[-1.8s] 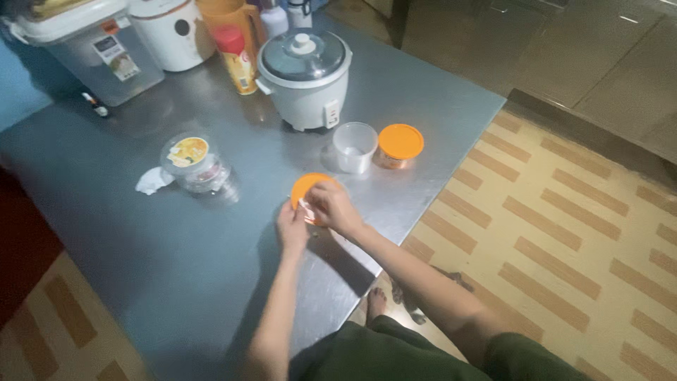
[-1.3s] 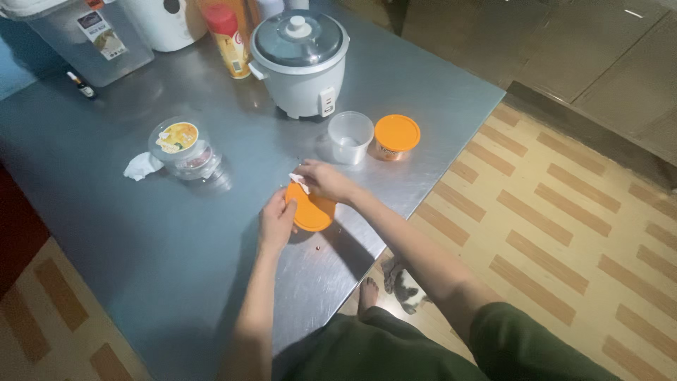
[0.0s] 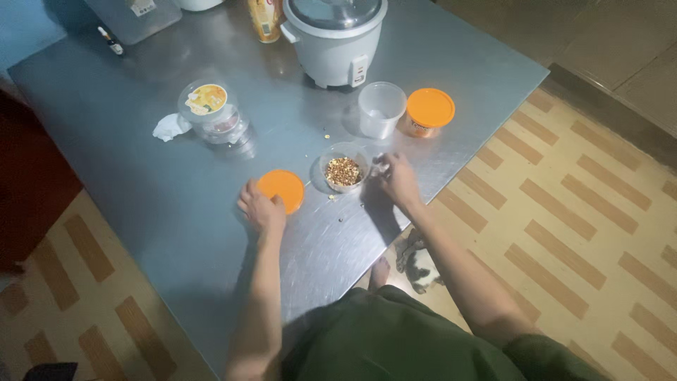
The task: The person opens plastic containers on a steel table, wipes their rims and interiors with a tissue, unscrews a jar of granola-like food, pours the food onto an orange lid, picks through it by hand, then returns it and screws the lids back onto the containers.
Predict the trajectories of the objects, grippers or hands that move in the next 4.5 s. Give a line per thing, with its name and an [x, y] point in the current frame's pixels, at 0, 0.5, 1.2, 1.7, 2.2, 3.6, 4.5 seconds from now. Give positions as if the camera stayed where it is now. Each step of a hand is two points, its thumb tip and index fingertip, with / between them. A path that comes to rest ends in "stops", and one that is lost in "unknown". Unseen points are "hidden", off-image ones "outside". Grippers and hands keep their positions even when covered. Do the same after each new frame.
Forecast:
left hand: [275, 197]/[252, 181] [336, 207]/[333, 193] [320, 204]/[321, 200] [338, 156]/[339, 147] [310, 143]/[311, 138] [326, 166]/[327, 153] [300, 143]/[299, 140]
right hand: [380, 179]/[380, 168] [345, 219]/[342, 209] [341, 220]/[337, 211] [346, 161]/[344, 154] [353, 146]/[350, 141] [334, 151]/[331, 148] [356, 167]/[351, 157]

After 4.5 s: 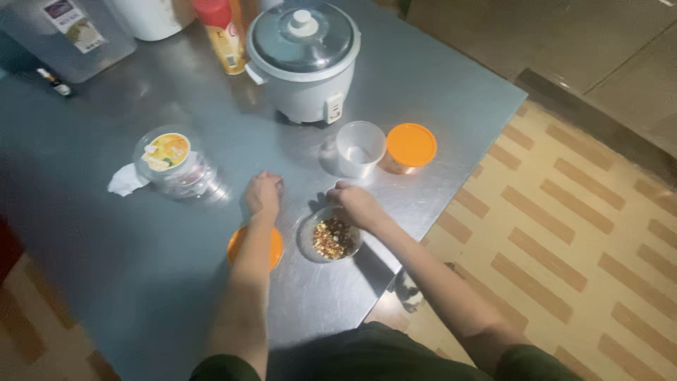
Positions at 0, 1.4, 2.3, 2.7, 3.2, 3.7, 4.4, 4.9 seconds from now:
orange plastic lid: [255, 249] [255, 249] [241, 247] [235, 257] [229, 242] [278, 261] [294, 249] [293, 249]
clear plastic tub of granola: [332, 235] [332, 235] [312, 209] [313, 226] [288, 263] [281, 268] [296, 256] [296, 256]
left hand: [276, 183]/[275, 179] [300, 223]/[304, 213] [254, 257]/[234, 248] [211, 256]/[213, 252] [194, 253]/[196, 245] [253, 251]/[251, 240] [275, 233]/[274, 222] [272, 232]/[269, 225]
right hand: [336, 213]/[331, 203] [312, 192]/[320, 197] [312, 226]/[319, 198] [310, 243]/[317, 202] [291, 295]/[292, 238] [332, 274]/[336, 240] [298, 284]/[288, 231] [301, 286]/[286, 231]

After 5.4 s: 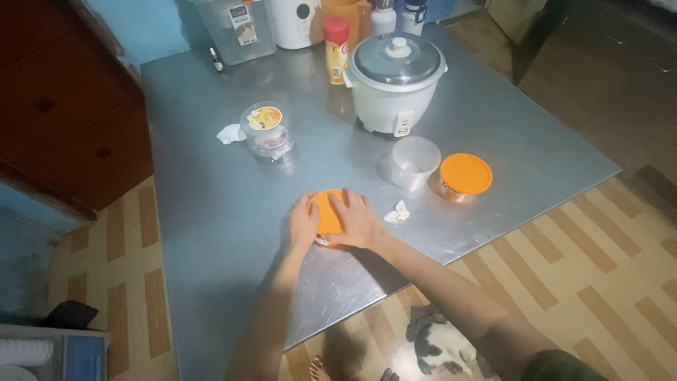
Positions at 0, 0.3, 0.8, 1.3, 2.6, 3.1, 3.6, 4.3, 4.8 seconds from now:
orange plastic lid: [330, 212] [329, 210] [330, 194] [325, 185] [318, 188] [316, 183] [316, 184] [415, 159] [477, 152]
clear plastic tub of granola: [330, 225] [329, 223] [330, 206] [326, 199] hidden hidden hidden [406, 176] [466, 167]
left hand: [313, 202]/[313, 192] [311, 205]/[312, 191] [314, 181]/[318, 172] [312, 174]/[316, 166] [317, 187]/[320, 166] [317, 186]/[320, 164] [311, 186]/[302, 173] [378, 159]/[382, 156] [412, 183]/[417, 160]
right hand: [325, 238]/[332, 195] [323, 238]/[331, 195] [320, 220]/[328, 179] [314, 212]/[325, 173] [313, 187]/[322, 166] [317, 185]/[322, 164] [314, 188]/[325, 166] [434, 173]/[441, 150] [488, 169]/[510, 156]

